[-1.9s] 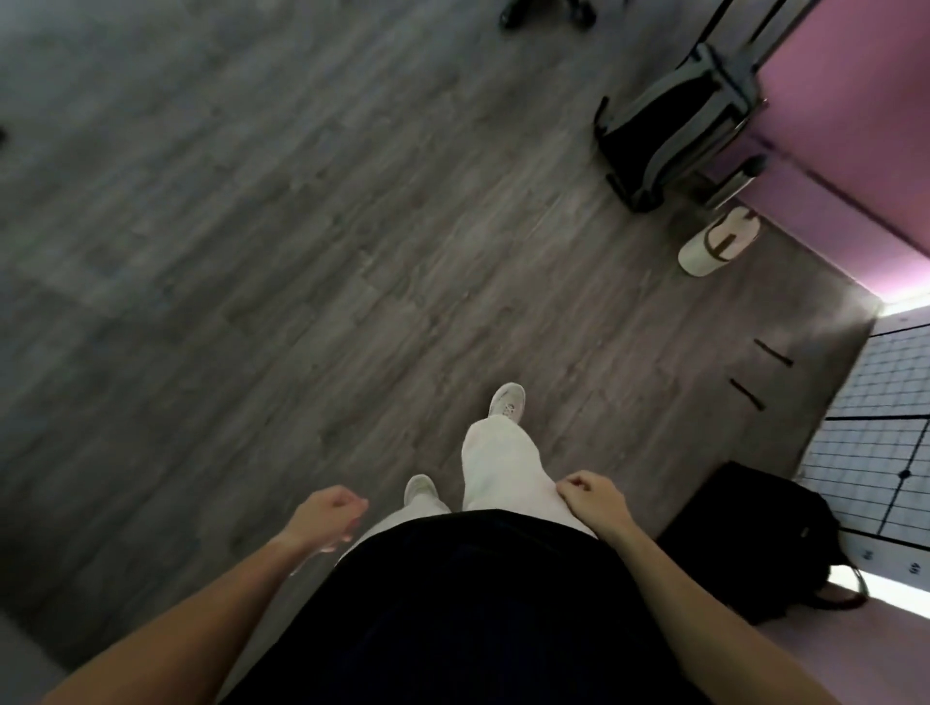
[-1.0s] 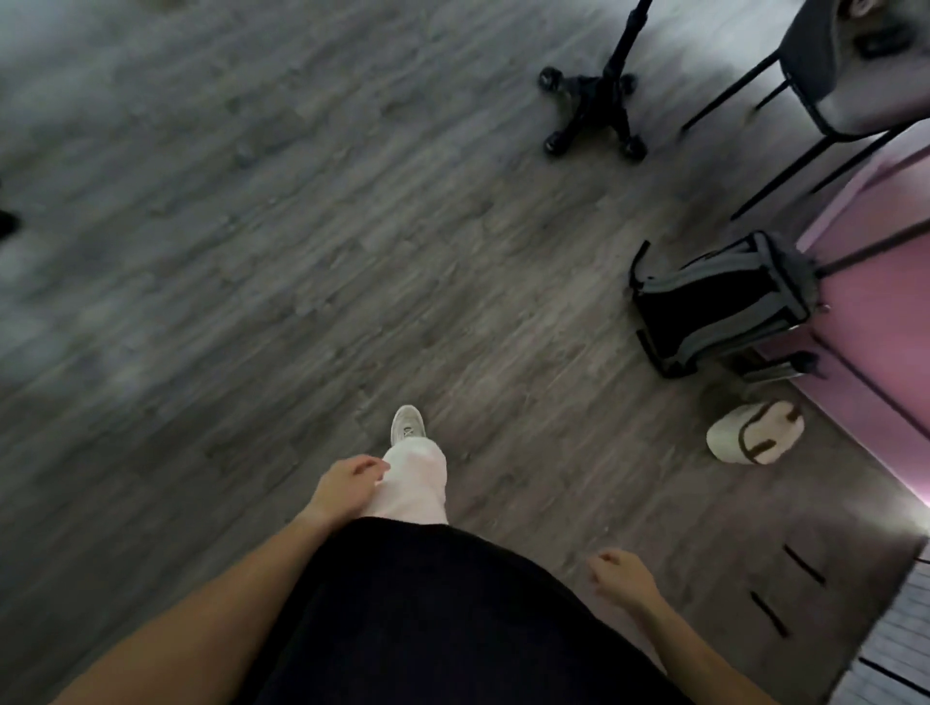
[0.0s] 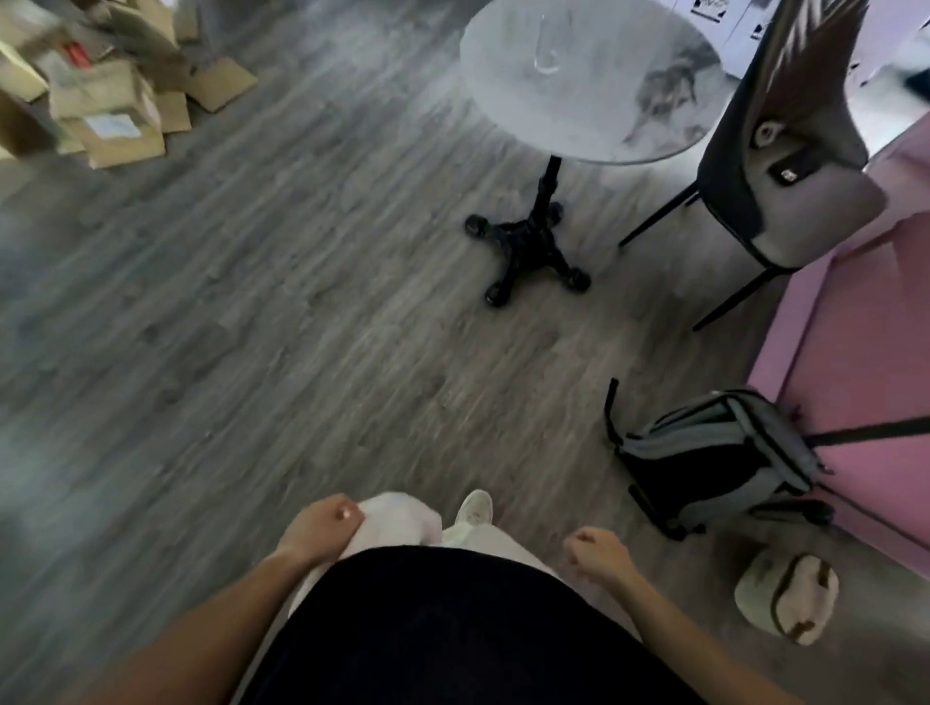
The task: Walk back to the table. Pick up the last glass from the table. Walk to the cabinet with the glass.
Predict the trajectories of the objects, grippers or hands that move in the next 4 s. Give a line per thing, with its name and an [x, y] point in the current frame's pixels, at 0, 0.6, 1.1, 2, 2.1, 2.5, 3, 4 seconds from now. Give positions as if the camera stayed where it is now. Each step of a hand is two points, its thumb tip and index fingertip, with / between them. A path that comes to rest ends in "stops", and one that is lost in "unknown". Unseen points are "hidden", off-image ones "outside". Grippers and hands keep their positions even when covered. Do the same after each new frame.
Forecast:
clear drinking glass: [548, 44] [548, 44] [548, 44] [553, 41] [551, 47] [550, 52] [520, 51] outside
left hand: [358, 515]/[355, 528] [408, 292]/[406, 302] [465, 176]/[463, 184] [544, 38]/[542, 30] [546, 40]/[545, 33] [546, 51]/[543, 40] [531, 59]/[516, 41] outside
right hand: [569, 549]/[574, 566] [538, 356]/[537, 364] [558, 228]/[556, 225] [564, 27]/[563, 21] [561, 33]/[560, 36] [558, 40]/[557, 43] [535, 33]/[530, 40] outside

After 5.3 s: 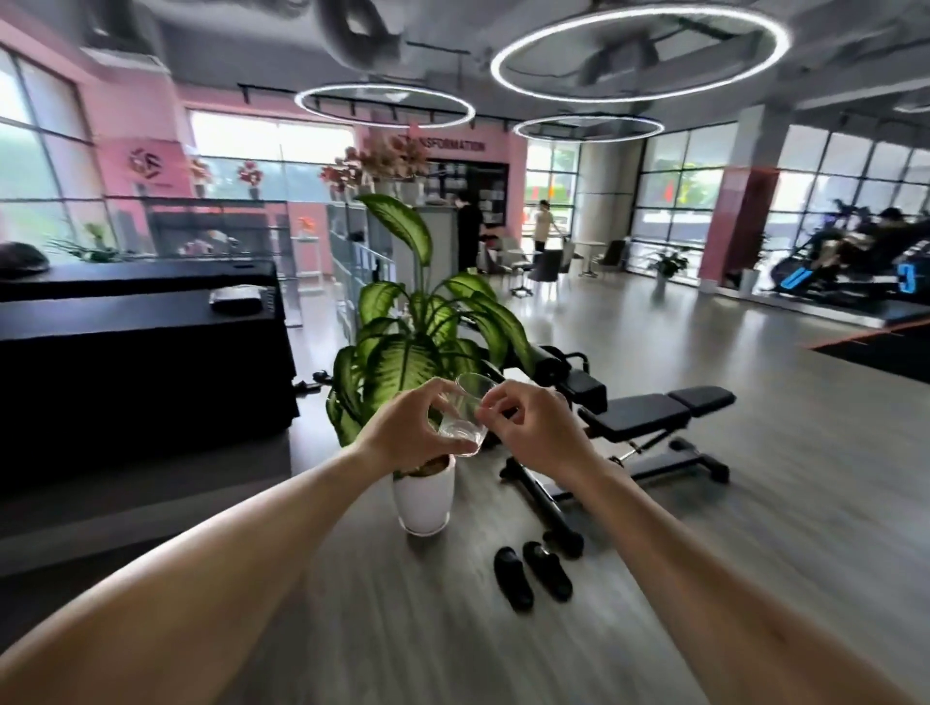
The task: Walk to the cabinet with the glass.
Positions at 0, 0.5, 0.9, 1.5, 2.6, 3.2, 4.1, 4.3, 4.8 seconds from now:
clear drinking glass: [466, 414] [364, 321] [327, 295] [278, 279] [107, 266] outside outside outside outside
left hand: [479, 448]/[465, 395] [373, 341]/[361, 312] [336, 314]/[323, 291] [288, 291]/[272, 276] [118, 276]/[96, 263] outside outside outside outside
right hand: [477, 413]/[481, 409] [370, 316]/[371, 316] [334, 294]/[333, 293] [287, 276]/[286, 276] [114, 259]/[113, 261] outside outside outside outside

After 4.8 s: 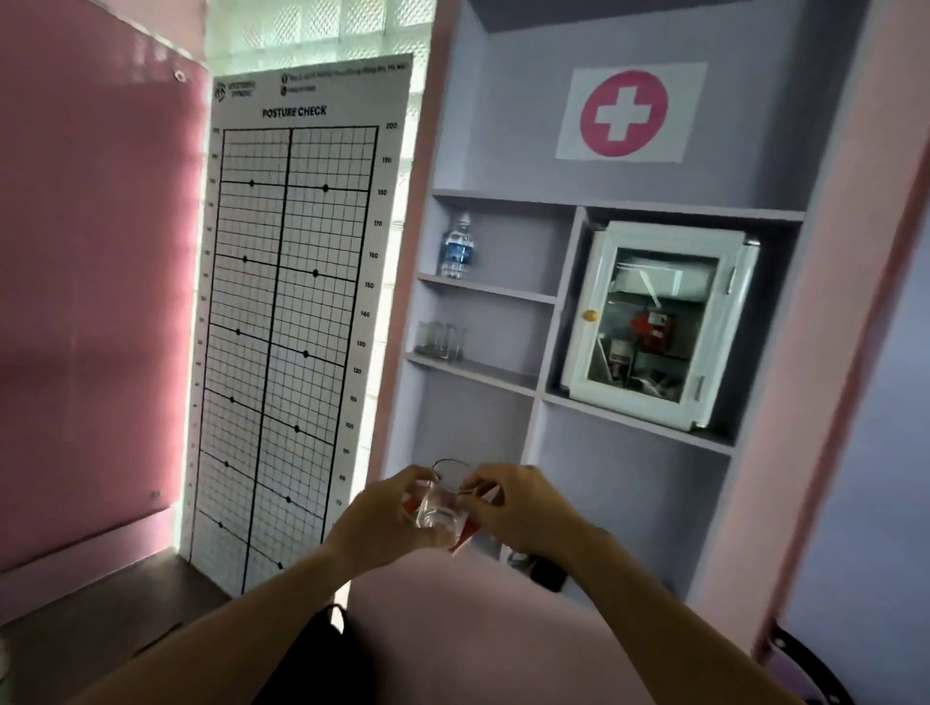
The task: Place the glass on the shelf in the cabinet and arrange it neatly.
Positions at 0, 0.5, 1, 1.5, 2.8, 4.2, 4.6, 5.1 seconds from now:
clear drinking glass: [443, 501] [435, 395] [463, 351] [474, 356] [475, 345] stops
clear drinking glass: hidden [445, 338] [445, 338] [445, 338] [445, 338] [491, 350] stops
left hand: [454, 547]/[442, 483] [437, 413]/[431, 378] [473, 360]/[461, 340] [482, 358]/[468, 349] [469, 358]/[467, 357] [484, 357]/[478, 360] [485, 356]/[488, 360] [463, 355]/[463, 353]
right hand: [460, 498]/[460, 499] [439, 388]/[440, 388] [468, 345]/[472, 343] [478, 344]/[481, 341] [476, 349]/[474, 348] [492, 351]/[498, 336] [496, 357]/[494, 348] [491, 361]/[488, 356]

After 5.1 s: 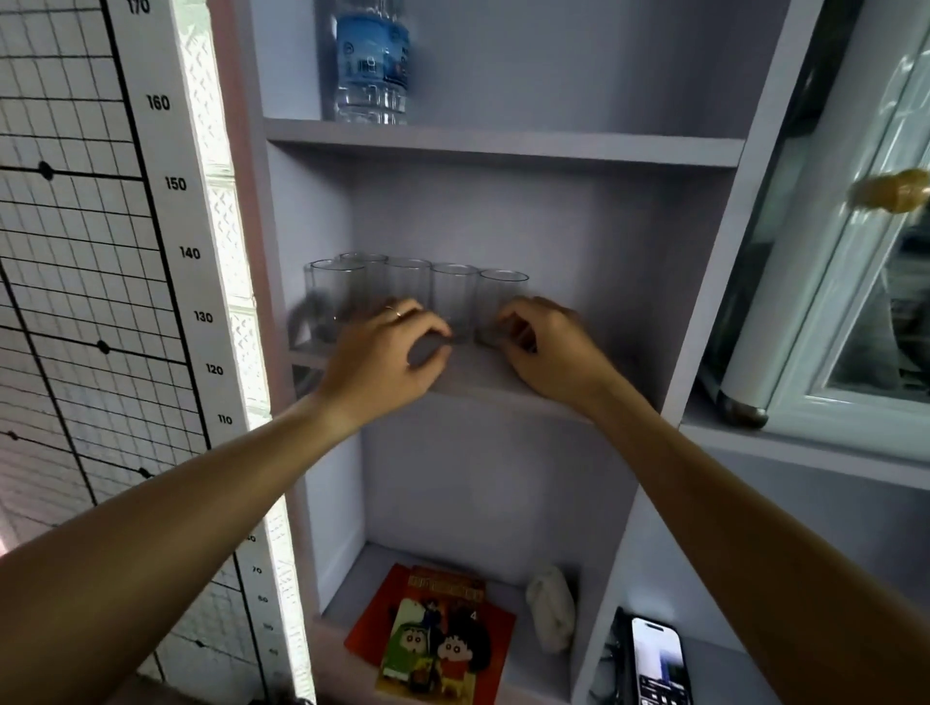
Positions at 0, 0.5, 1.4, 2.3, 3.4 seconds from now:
clear drinking glass: [337, 298] [330, 292] [509, 333] [553, 314] [543, 309]
left hand: [442, 341]/[438, 333] [347, 289]/[345, 264] [502, 312]/[480, 305] [508, 339]/[516, 312] [444, 323]/[417, 248]
right hand: [507, 341]/[498, 327] [489, 351]/[479, 339] [521, 314]/[534, 318] [548, 302]/[566, 277] [495, 327]/[527, 253]

